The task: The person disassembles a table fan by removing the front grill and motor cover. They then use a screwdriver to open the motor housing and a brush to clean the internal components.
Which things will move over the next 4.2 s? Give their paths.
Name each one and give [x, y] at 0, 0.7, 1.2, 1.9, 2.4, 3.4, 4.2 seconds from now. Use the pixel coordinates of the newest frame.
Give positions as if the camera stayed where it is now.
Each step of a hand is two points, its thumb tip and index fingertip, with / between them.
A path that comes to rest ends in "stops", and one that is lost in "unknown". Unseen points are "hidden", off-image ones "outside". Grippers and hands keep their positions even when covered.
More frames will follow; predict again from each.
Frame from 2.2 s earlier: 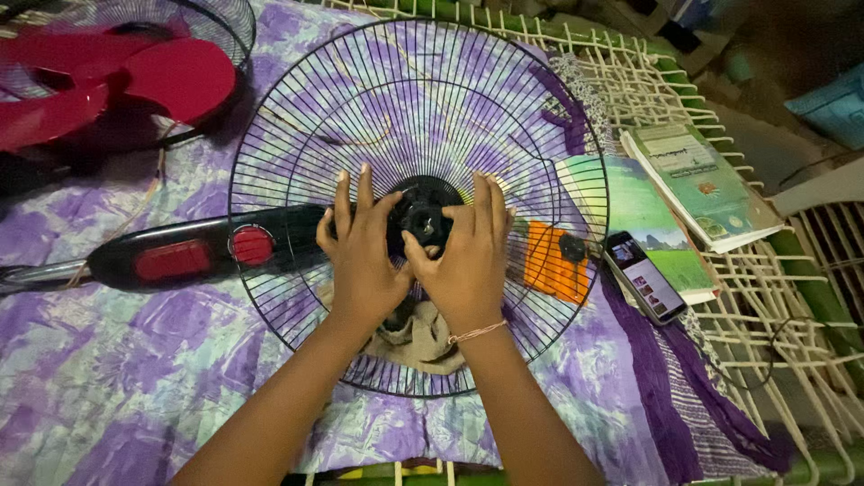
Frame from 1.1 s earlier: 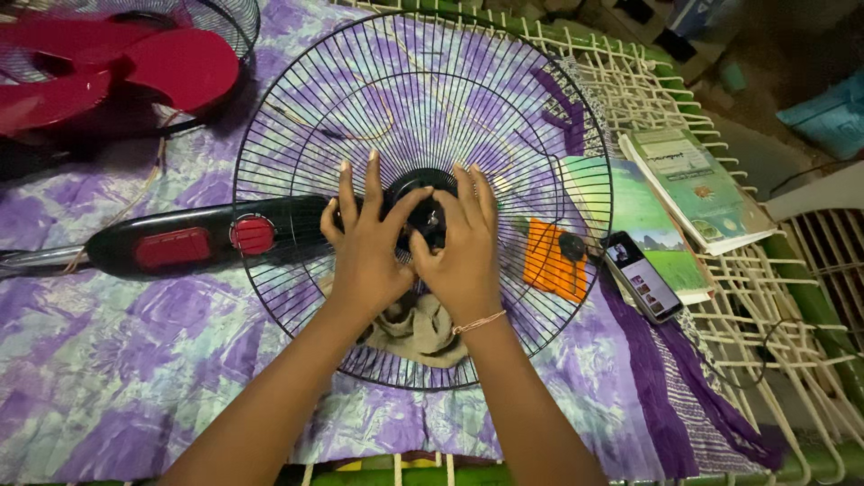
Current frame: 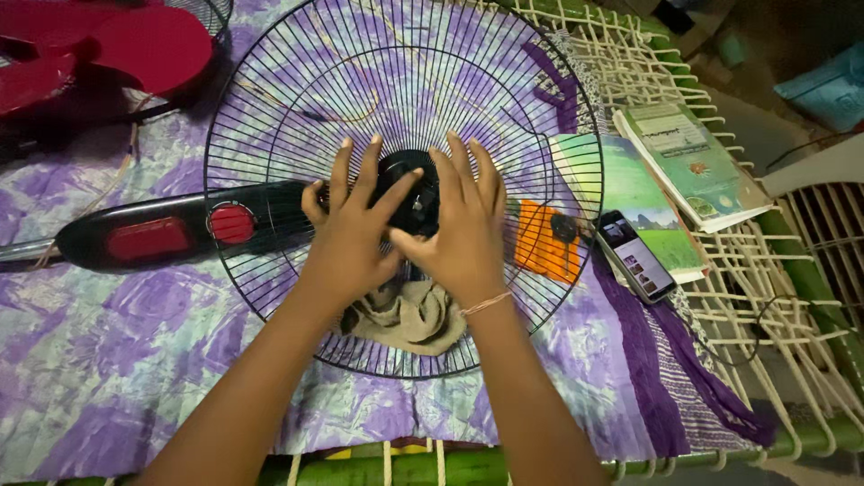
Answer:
left hand: [402, 248]/[416, 176] [404, 240]/[409, 186] [416, 240]/[404, 183] [428, 235]/[400, 234] [405, 237]/[403, 189] [397, 245]/[406, 183] [404, 243]/[397, 226]
right hand: [396, 232]/[434, 155] [406, 226]/[442, 154] [418, 230]/[458, 150] [453, 206]/[487, 158] [424, 240]/[450, 154] [418, 242]/[449, 149] [452, 211]/[476, 160]

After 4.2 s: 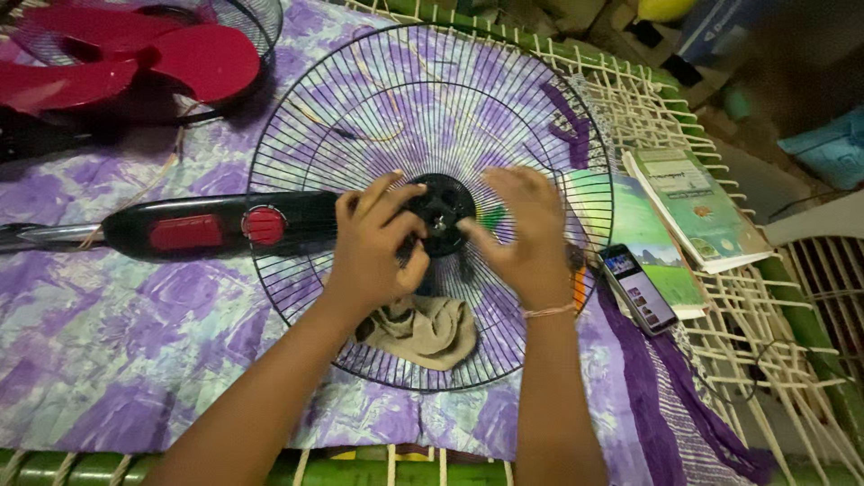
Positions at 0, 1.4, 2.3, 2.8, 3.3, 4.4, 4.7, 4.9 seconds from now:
black wire rear fan grill: [432, 208] [430, 209] [429, 221] [426, 225] [426, 236] [432, 256] [437, 283] [434, 282]
black plastic lock nut: [437, 220] [436, 225] [439, 236] [440, 241] [440, 247] [438, 265] [442, 282] [436, 300]
left hand: [420, 251]/[415, 235] [412, 252]/[435, 194] [414, 251]/[416, 196] [399, 238]/[413, 199] [397, 234]/[410, 206] [409, 231]/[412, 218] [439, 302]/[444, 266] [430, 347]/[446, 279]
right hand: [467, 224]/[493, 178] [427, 240]/[457, 173] [450, 235]/[460, 191] [433, 268]/[442, 217] [435, 275]/[437, 225] [459, 269]/[464, 243] [503, 277]/[501, 258] [509, 284]/[506, 267]

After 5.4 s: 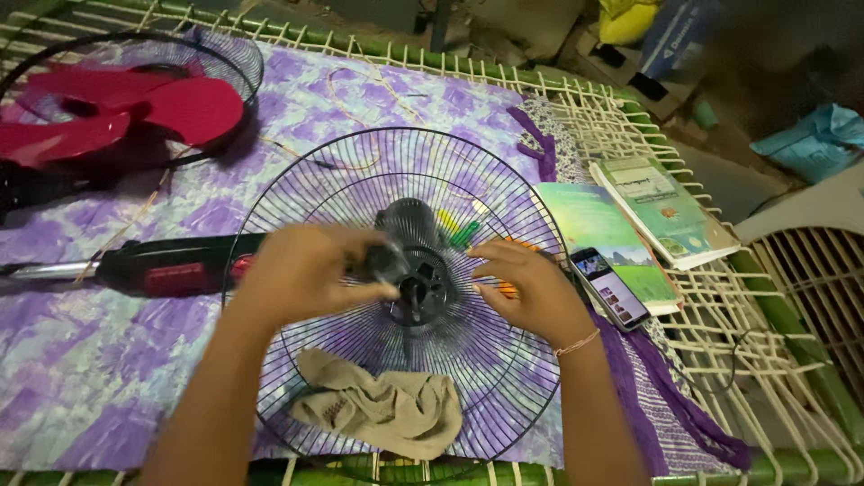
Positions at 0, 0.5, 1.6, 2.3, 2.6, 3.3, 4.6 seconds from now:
black wire rear fan grill: [410, 288] [402, 290] [408, 289] [410, 293] [414, 318] [242, 124] [143, 71]
black plastic lock nut: [385, 265] [159, 201] [215, 199] stops
left hand: [386, 303]/[382, 248] [179, 219]/[140, 189] [191, 182]/[186, 174] [273, 232]/[302, 243] [255, 235]/[290, 251] [86, 164]/[129, 167] [114, 169]/[70, 151]
right hand: [479, 293]/[476, 278] [467, 290]/[465, 270] [501, 257]/[503, 240] [554, 251]/[543, 246] [561, 258]/[548, 262] [546, 235]/[545, 224] [489, 282]/[497, 265]

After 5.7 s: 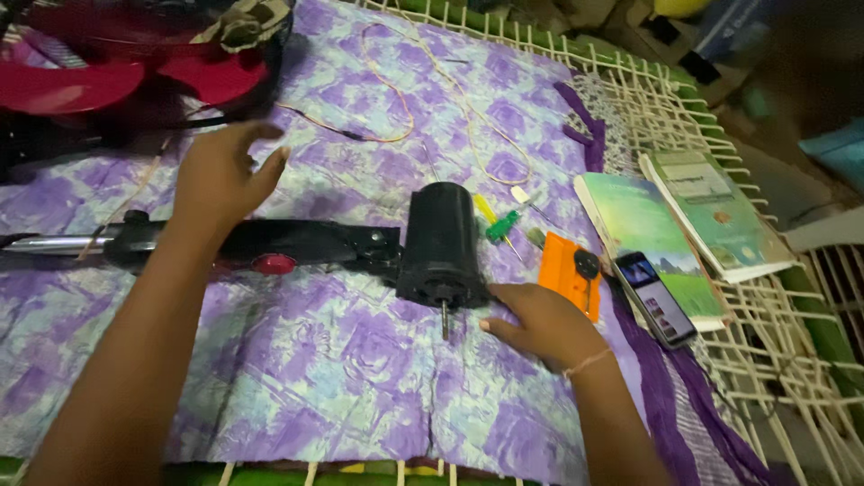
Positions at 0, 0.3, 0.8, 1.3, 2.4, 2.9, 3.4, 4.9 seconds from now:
beige cleaning cloth: [246, 24] [253, 35] [274, 58] [476, 249] [428, 210] [472, 222] [468, 322] [573, 348]
black fan stand with motor: [275, 247] [275, 247] [275, 247] [275, 247] [273, 269] [271, 269] [273, 265] [287, 269]
green screwdriver handle: [502, 225] [502, 225] [502, 225] [502, 225] [502, 225] [502, 225] [502, 225] [539, 245]
metal screwdriver shaft: [528, 204] [528, 204] [528, 204] [528, 204] [528, 204] [528, 204] [528, 204] [504, 223]
left hand: [282, 158]/[272, 138] [256, 68]/[242, 32] [257, 96]/[229, 80] [426, 305]/[434, 286] [345, 246]/[333, 243] [346, 242]/[327, 247] [340, 240]/[326, 242] [360, 263]/[352, 239]
right hand: [486, 326]/[489, 291] [488, 334]/[493, 299] [502, 334]/[506, 300] [489, 280]/[505, 231] [429, 208]/[421, 201] [477, 215]/[458, 221] [487, 304]/[482, 318] [545, 248]/[558, 257]

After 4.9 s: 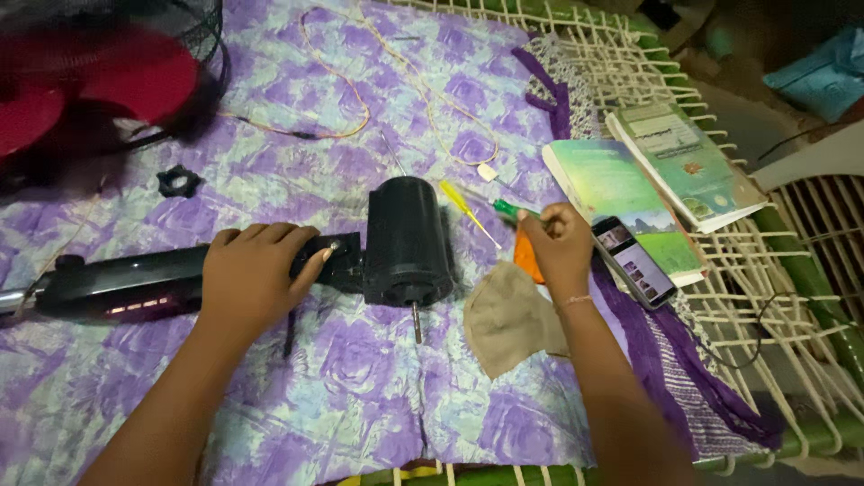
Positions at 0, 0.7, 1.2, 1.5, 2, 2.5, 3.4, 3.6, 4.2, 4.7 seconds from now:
black fan stand with motor: [236, 274] [227, 281] [223, 276] [225, 272] [228, 269] [223, 272] [214, 268] stops
green screwdriver handle: [514, 212] [481, 250] [458, 293] hidden hidden hidden [484, 274] [483, 283] [489, 264] [491, 261]
metal screwdriver shaft: [474, 193] [490, 171] [414, 284] hidden hidden hidden hidden [290, 210] [266, 172] [266, 172]
left hand: [321, 256]/[309, 231] [354, 269]/[347, 228] [399, 320]/[416, 283] [403, 331]/[426, 299] [392, 333]/[412, 302] [389, 323]/[410, 298] [274, 218]/[280, 209] [270, 217]/[270, 205] [275, 224]/[276, 206] [298, 229]/[294, 227]
right hand: [520, 215]/[535, 223] [484, 262]/[470, 251] [453, 302]/[449, 289] [426, 325]/[440, 323] [427, 326]/[429, 320] [418, 324]/[434, 320] [469, 282]/[474, 267] [462, 292]/[467, 276] [505, 277]/[479, 233] [489, 270]/[474, 228]

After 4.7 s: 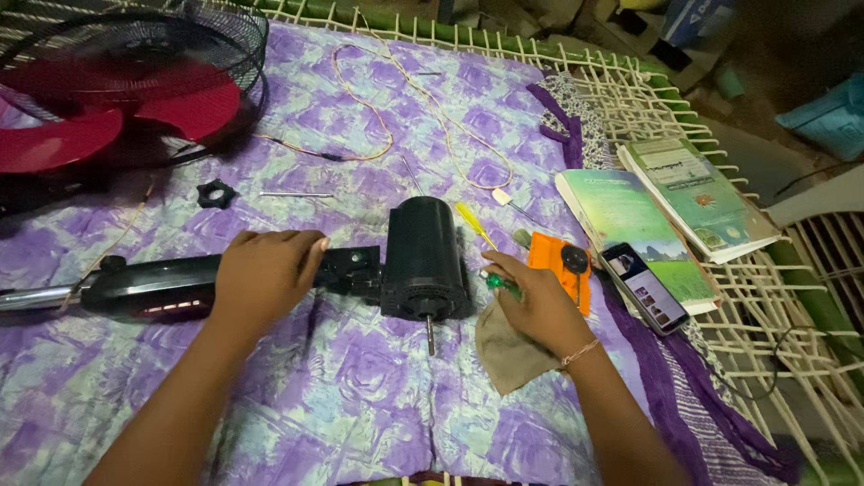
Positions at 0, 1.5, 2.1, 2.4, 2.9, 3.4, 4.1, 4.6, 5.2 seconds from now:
black fan stand with motor: [246, 278] [267, 276] [246, 274] stops
green screwdriver handle: [502, 283] [505, 316] stops
yellow screwdriver: [474, 223] [480, 227] [488, 227] [505, 270] [465, 254] [413, 206] [399, 214] [390, 274] [384, 282]
left hand: [321, 246]/[317, 244] [355, 270]/[353, 234] [385, 302]/[381, 273] [383, 305]/[381, 277] [384, 307]/[381, 274] [385, 303]/[383, 248] [382, 307]/[378, 262] [380, 311]/[382, 264] [373, 306]/[381, 261]
right hand: [499, 292]/[487, 251] [502, 267]/[504, 263] [508, 294]/[489, 240] [485, 342]/[461, 288] [457, 247]/[453, 221] [407, 193]/[430, 144] [395, 206]/[401, 166] [388, 228]/[398, 200] [385, 225]/[403, 169]

